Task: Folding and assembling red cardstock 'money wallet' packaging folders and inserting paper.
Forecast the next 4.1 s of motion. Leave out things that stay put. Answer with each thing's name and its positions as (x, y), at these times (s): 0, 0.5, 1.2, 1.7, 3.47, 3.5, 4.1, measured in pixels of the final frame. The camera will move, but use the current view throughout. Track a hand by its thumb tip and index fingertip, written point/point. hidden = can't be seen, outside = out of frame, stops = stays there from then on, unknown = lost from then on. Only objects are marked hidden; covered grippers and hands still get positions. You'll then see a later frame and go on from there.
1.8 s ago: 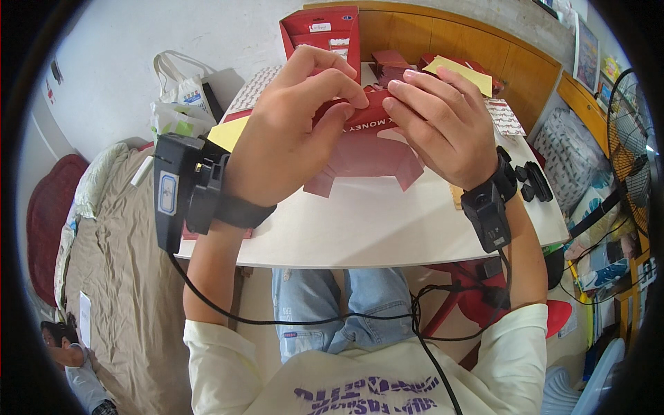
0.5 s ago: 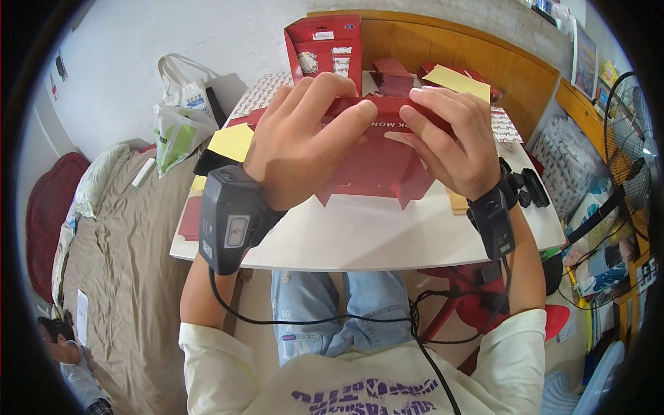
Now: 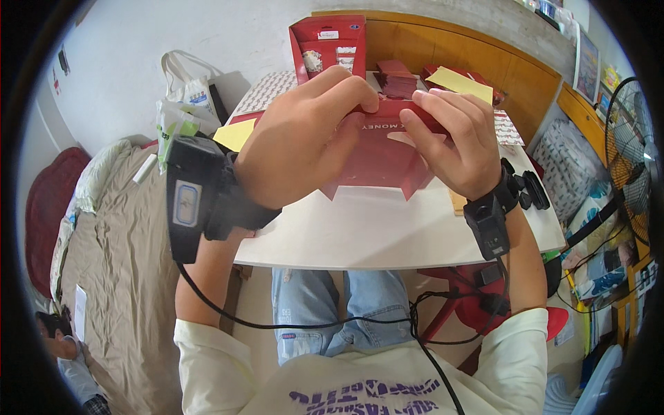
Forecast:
red cardstock money wallet folder: (373, 154) (366, 159) (376, 159) (378, 151) (382, 174) (382, 175) (383, 165)
left hand: (351, 116)/(367, 105) (351, 115)/(364, 106) (364, 131)/(378, 109) (358, 130)/(371, 117) (393, 136)/(409, 108) (393, 134)/(407, 108) (386, 126)/(404, 109)
right hand: (408, 131)/(401, 119) (404, 133)/(384, 121) (407, 131)/(394, 111) (418, 137)/(410, 107) (414, 136)/(415, 111) (414, 135)/(415, 110) (420, 139)/(438, 92)

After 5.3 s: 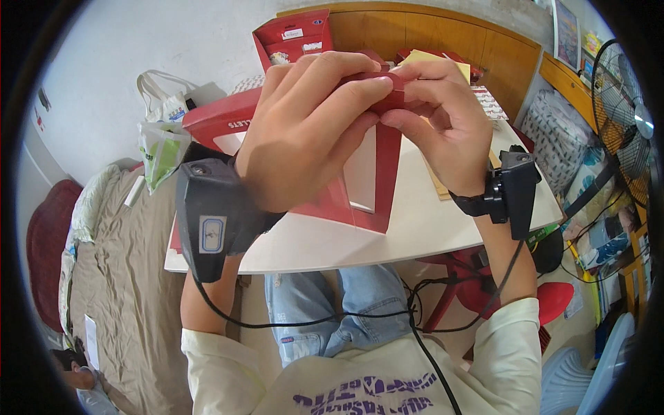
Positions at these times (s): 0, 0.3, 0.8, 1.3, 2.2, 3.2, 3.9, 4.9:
red cardstock money wallet folder: (335, 187) (326, 193) (329, 176) (328, 148) (322, 149) (322, 161) (329, 145) (339, 147)
left hand: (358, 118)/(385, 87) (364, 126)/(380, 87) (354, 106)/(367, 78) (355, 107)/(372, 85) (353, 128)/(367, 104) (318, 138)/(337, 100) (295, 130)/(319, 94) (279, 147)/(295, 107)
right hand: (380, 124)/(392, 93) (383, 133)/(393, 99) (375, 137)/(388, 98) (376, 141)/(386, 110) (376, 142)/(390, 112) (388, 140)/(379, 111) (387, 128)/(374, 99) (416, 121)/(404, 98)

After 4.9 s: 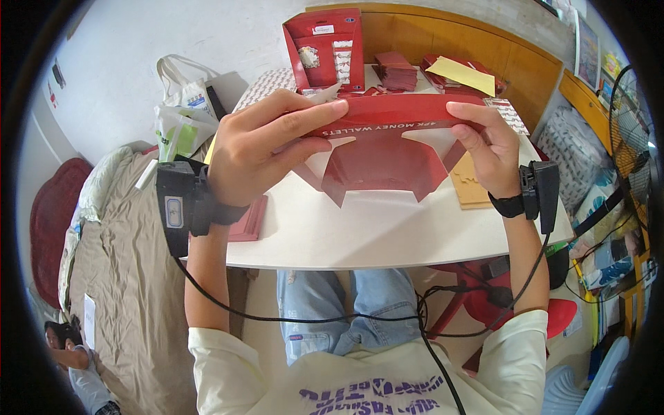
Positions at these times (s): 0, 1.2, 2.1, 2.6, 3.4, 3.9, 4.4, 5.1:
red cardstock money wallet folder: (380, 148) (391, 153) (388, 144) (390, 143) (380, 147) (394, 139) (388, 146) (388, 140)
left hand: (317, 142)/(341, 103) (331, 127)/(346, 121) (348, 125)/(353, 90) (349, 124)/(349, 93) (352, 127)/(360, 110) (332, 132)/(339, 100) (345, 132)/(352, 110) (329, 129)/(321, 106)
right hand: (453, 131)/(445, 106) (463, 128)/(460, 104) (466, 116)/(461, 96) (463, 117)/(459, 96) (395, 122)/(387, 109) (411, 109)/(406, 99) (387, 119)/(370, 106) (395, 114)/(380, 97)

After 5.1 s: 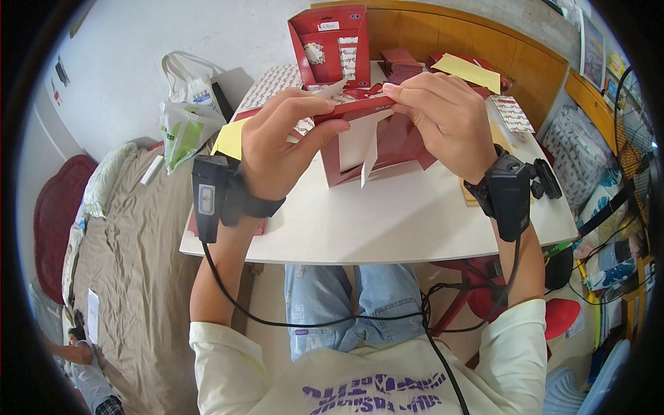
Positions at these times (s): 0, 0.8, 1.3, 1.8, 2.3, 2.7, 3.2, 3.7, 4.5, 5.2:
red cardstock money wallet folder: (395, 135) (385, 134) (384, 140) (384, 138) (383, 132) (383, 131) (383, 131) (383, 129) (390, 127) (392, 123)
left hand: (336, 123)/(329, 100) (334, 125)/(332, 112) (325, 153)/(315, 120) (317, 139)/(318, 121) (292, 121)/(278, 103) (292, 120)/(283, 98) (291, 125)/(281, 98) (295, 112)/(288, 89) (300, 113)/(303, 95) (315, 110)/(318, 91)
right hand: (402, 109)/(387, 91) (407, 110)/(397, 83) (426, 134)/(428, 110) (433, 132)/(443, 122) (455, 110)/(481, 89) (456, 100)/(474, 89) (457, 105)/(470, 93) (461, 99)/(472, 86) (471, 90)/(480, 85) (474, 83)/(473, 84)

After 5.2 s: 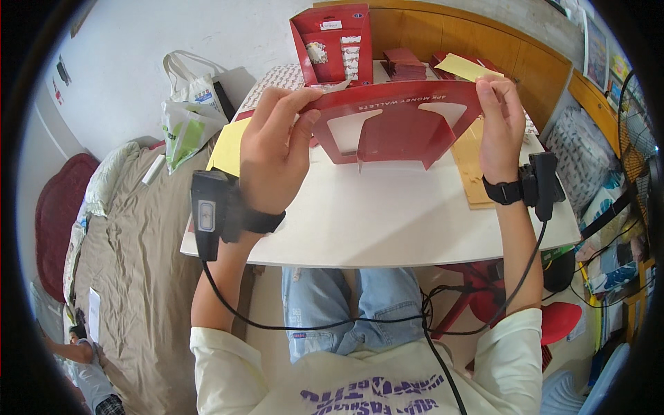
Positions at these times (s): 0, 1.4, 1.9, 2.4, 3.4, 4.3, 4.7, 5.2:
red cardstock money wallet folder: (394, 126) (393, 128) (390, 130) (387, 138) (384, 133) (389, 147) (392, 142) (394, 134)
left hand: (315, 113)/(318, 93) (327, 132)/(335, 117) (332, 130)/(336, 120) (338, 146)/(353, 131) (346, 144)/(363, 126) (345, 148)/(343, 144) (347, 147)/(342, 144) (330, 151)/(328, 142)
right hand: (479, 85)/(478, 86) (437, 122)/(445, 109) (443, 110)/(444, 106) (425, 138)/(424, 128) (425, 138)/(428, 128) (433, 137)/(449, 110) (432, 125)/(433, 122) (445, 119)/(445, 119)

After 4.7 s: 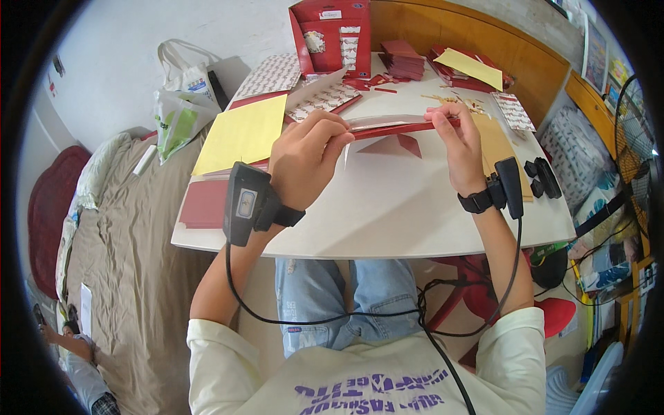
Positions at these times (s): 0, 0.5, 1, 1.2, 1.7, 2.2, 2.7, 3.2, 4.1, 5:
red cardstock money wallet folder: (390, 131) (393, 122) (402, 122) (402, 124) (401, 118) (409, 114) (386, 141) (392, 134) (391, 140) (405, 121)
left hand: (345, 135)/(339, 131) (327, 138)/(325, 129) (333, 138)/(328, 127) (331, 142)/(328, 131) (328, 137)/(332, 124) (332, 139)/(341, 128) (340, 196)/(352, 178) (362, 189)/(365, 164) (362, 186)/(367, 171) (353, 97)/(364, 71)
right hand: (432, 115)/(432, 112) (445, 110)/(445, 110) (458, 110)/(455, 112) (459, 113)/(460, 113) (466, 120)/(468, 120) (463, 127)/(467, 122) (430, 184)/(436, 175) (428, 179)/(421, 162) (436, 192)/(432, 177) (467, 99)/(454, 76)

